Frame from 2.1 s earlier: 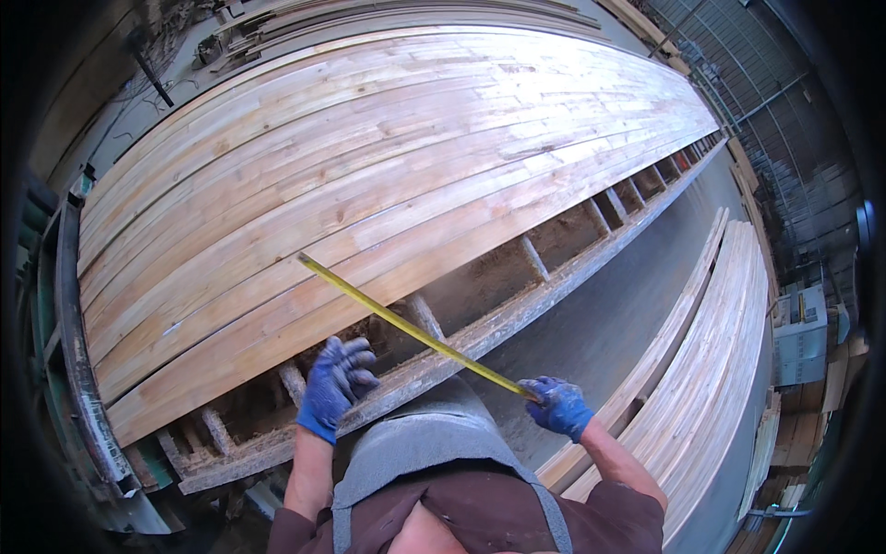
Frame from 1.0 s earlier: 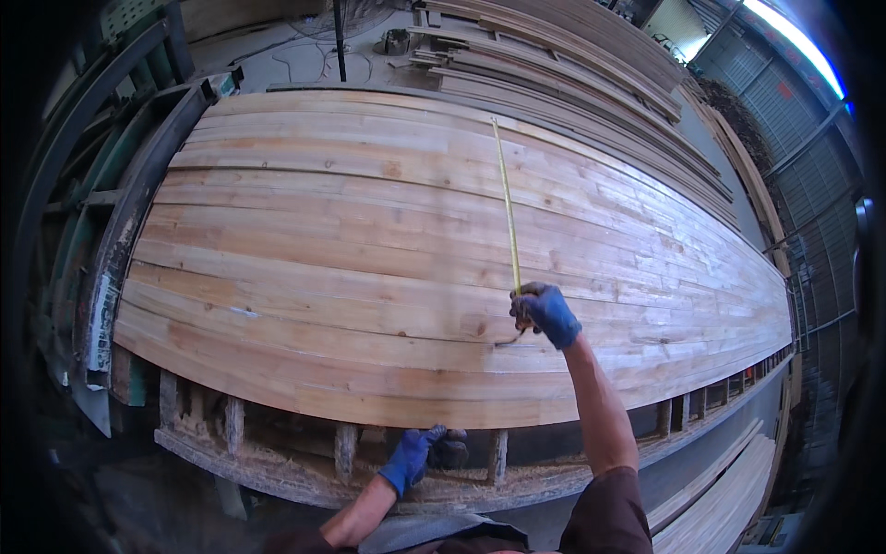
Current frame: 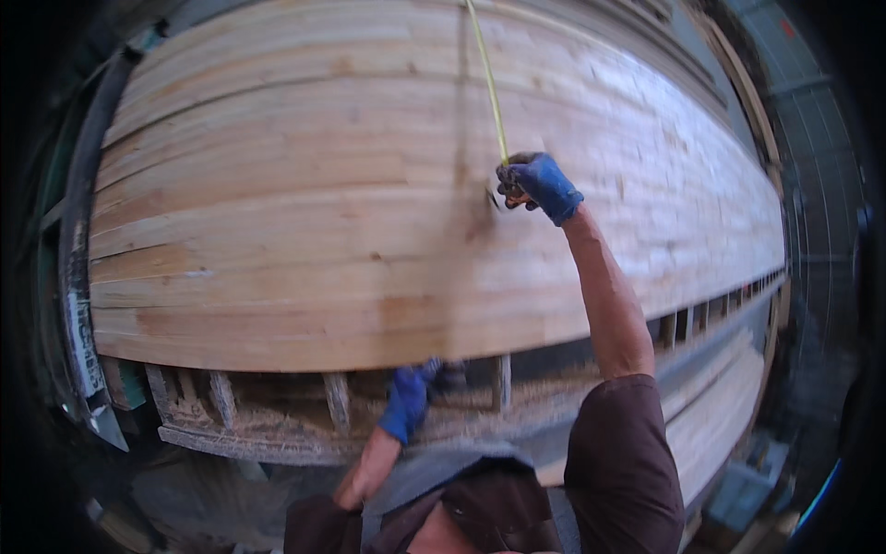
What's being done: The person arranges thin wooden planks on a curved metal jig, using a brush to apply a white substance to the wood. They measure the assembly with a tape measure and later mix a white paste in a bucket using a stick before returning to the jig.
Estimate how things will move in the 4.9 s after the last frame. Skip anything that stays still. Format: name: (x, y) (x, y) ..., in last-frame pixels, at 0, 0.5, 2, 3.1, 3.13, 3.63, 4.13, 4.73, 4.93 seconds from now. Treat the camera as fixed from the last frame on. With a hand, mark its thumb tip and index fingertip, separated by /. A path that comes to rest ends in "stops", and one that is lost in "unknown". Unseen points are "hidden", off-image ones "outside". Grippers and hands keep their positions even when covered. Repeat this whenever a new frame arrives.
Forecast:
yellow tape measure: (511, 186) (524, 378) (509, 382) (497, 391) stops
left hand: (439, 359)/(450, 356) (429, 353)/(443, 353) (422, 354)/(438, 356) (432, 361)/(447, 366) (432, 361)/(447, 367) (435, 359)/(450, 362) (430, 355)/(443, 357) (426, 353)/(441, 355) (436, 359)/(449, 360)
right hand: (511, 190)/(509, 185) (522, 378)/(526, 363) (507, 385)/(516, 367) (494, 393)/(500, 377) (493, 392)/(500, 377) (491, 390)/(498, 374) stops

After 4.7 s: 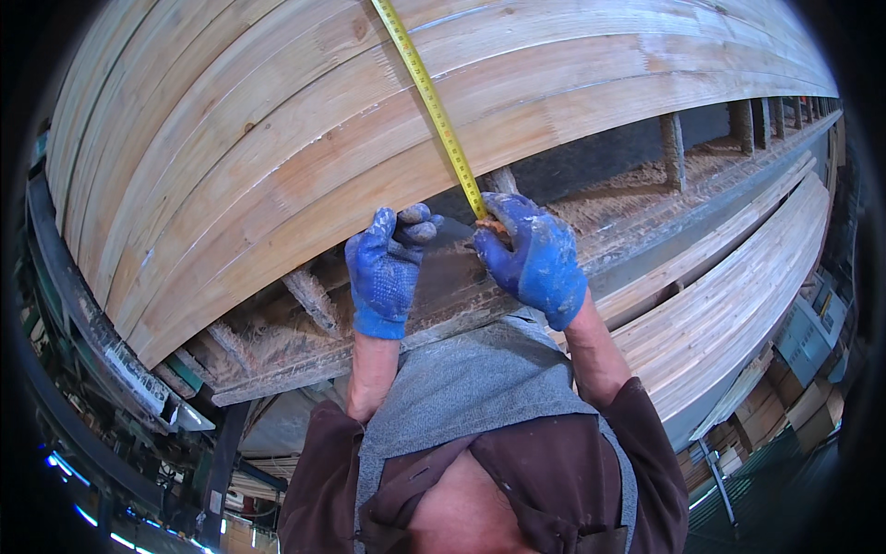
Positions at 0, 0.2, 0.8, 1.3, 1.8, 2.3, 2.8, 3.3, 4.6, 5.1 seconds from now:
yellow tape measure: (490, 227) (494, 230) (493, 183) (350, 374) (166, 410) (193, 436) hidden hidden hidden hidden
left hand: (379, 215)/(402, 209) (400, 216)/(421, 210) (368, 292)/(381, 259) (377, 408)/(372, 390) (422, 399)/(421, 390) (441, 398)/(443, 388) (327, 375)/(326, 370) (309, 352)/(307, 345) (346, 339)/(350, 331) (349, 336)/(356, 330)
right hand: (486, 234)/(492, 203) (484, 233)/(493, 205) (491, 190)/(464, 169) (322, 379)/(326, 366) (154, 414)/(159, 412) (185, 444)/(184, 433) (353, 392)/(354, 388) (390, 393)/(389, 386) (337, 333)/(336, 324) (329, 368)/(323, 359)

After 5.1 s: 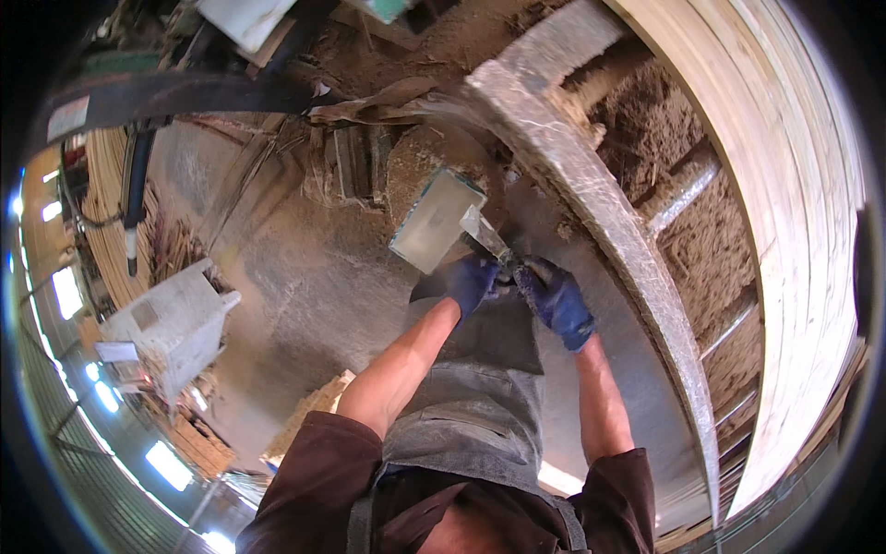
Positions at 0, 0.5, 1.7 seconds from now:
small glue scraper: (490, 240) (424, 277) hidden
left hand: (500, 265)/(502, 268) (358, 312)/(372, 308) (261, 387)/(268, 386)
right hand: (520, 282)/(519, 264) (434, 302)/(437, 285) (369, 273)/(361, 281)

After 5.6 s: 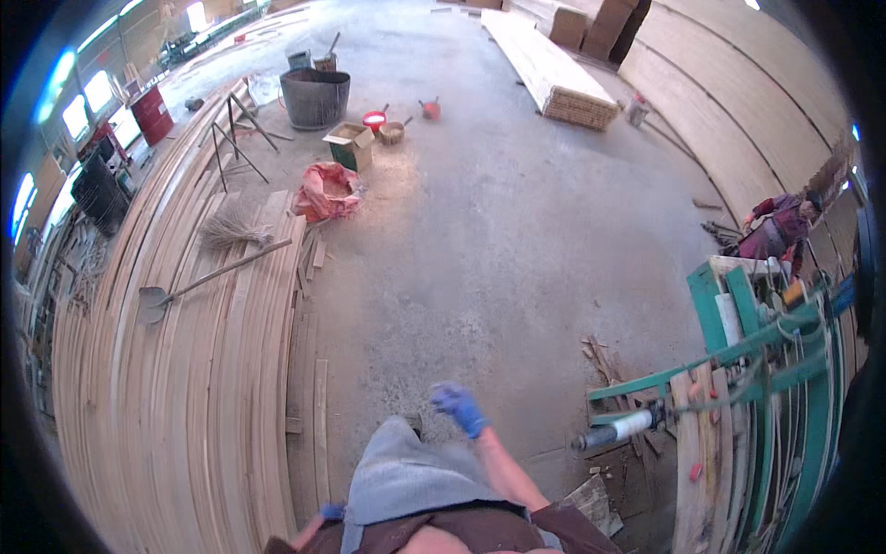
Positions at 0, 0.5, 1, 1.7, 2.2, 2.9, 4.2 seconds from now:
left hand: (352, 511)/(343, 509) (393, 289)/(388, 290) (414, 106)/(417, 110) (429, 80)/(432, 83) (413, 64)/(416, 64) (361, 44)/(362, 47) (334, 59)/(335, 60)
right hand: (437, 399)/(434, 396) (510, 181)/(507, 184) (549, 174)/(546, 176) (472, 66)/(472, 68) (438, 45)/(438, 48) (370, 29)/(371, 32) (329, 45)/(328, 46)

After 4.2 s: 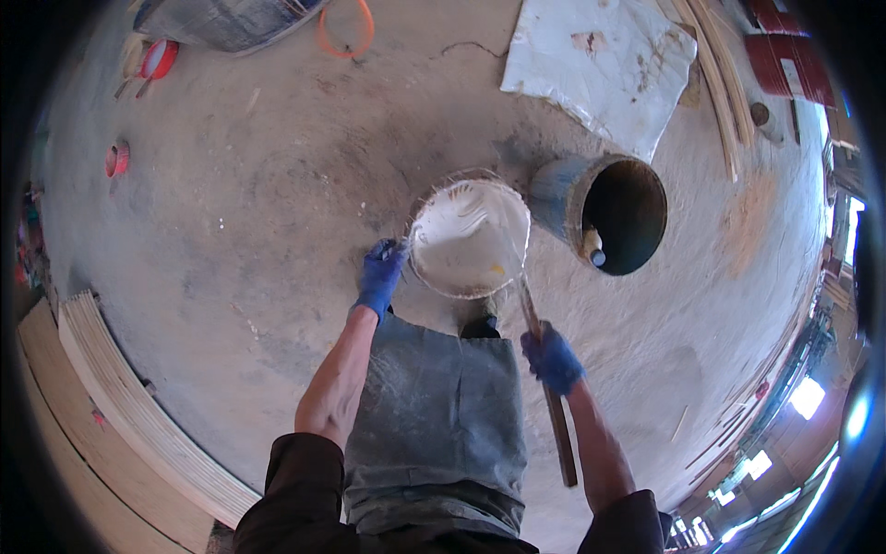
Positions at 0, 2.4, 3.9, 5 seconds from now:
wooden stirring stick: (541, 357) (427, 366) (451, 353) (429, 376)
left hand: (406, 247)/(407, 248) (403, 405)/(419, 414) (428, 397)/(443, 408) (428, 409)/(439, 426)
right hand: (520, 341)/(526, 341) (401, 341)/(411, 344) (410, 328)/(414, 335) (414, 355)/(420, 361)

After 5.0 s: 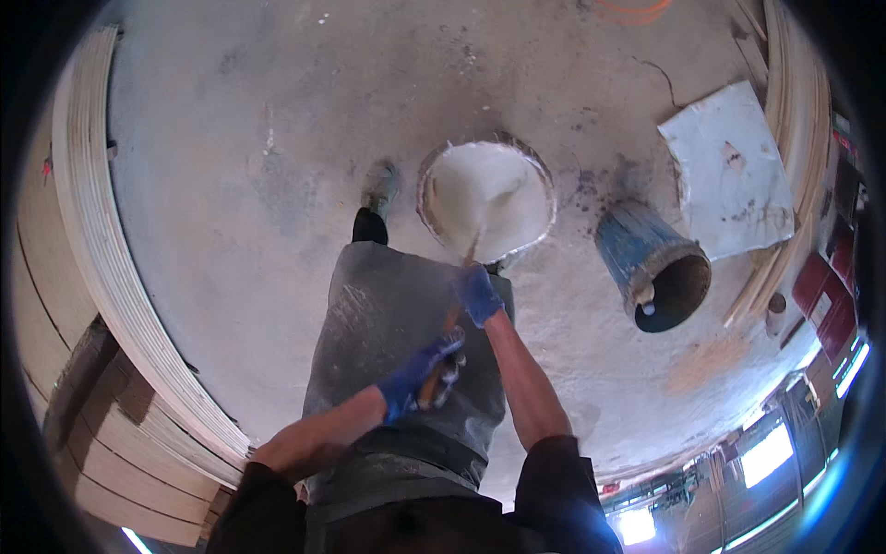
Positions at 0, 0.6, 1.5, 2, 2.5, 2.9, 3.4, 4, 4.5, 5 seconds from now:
wooden stirring stick: (454, 307) (498, 283) (493, 326) (461, 327) (473, 284) (476, 280) (502, 286) (483, 309) (486, 272) (507, 316)
left hand: (478, 350)/(479, 372) (510, 341)/(505, 355) (521, 388)/(517, 406) (510, 397)/(510, 414) (523, 336)/(518, 355) (506, 341)/(498, 354) (513, 357)/(508, 373) (517, 404)/(513, 421) (506, 324)/(512, 337) (422, 176)/(402, 159)
right hand: (462, 282)/(464, 291) (488, 253)/(484, 259) (478, 310)/(480, 303) (459, 308)/(463, 289) (469, 267)/(470, 256) (480, 261)/(476, 251) (484, 272)/(482, 265) (471, 295)/(484, 271) (473, 264)/(488, 244) (506, 301)/(501, 299)

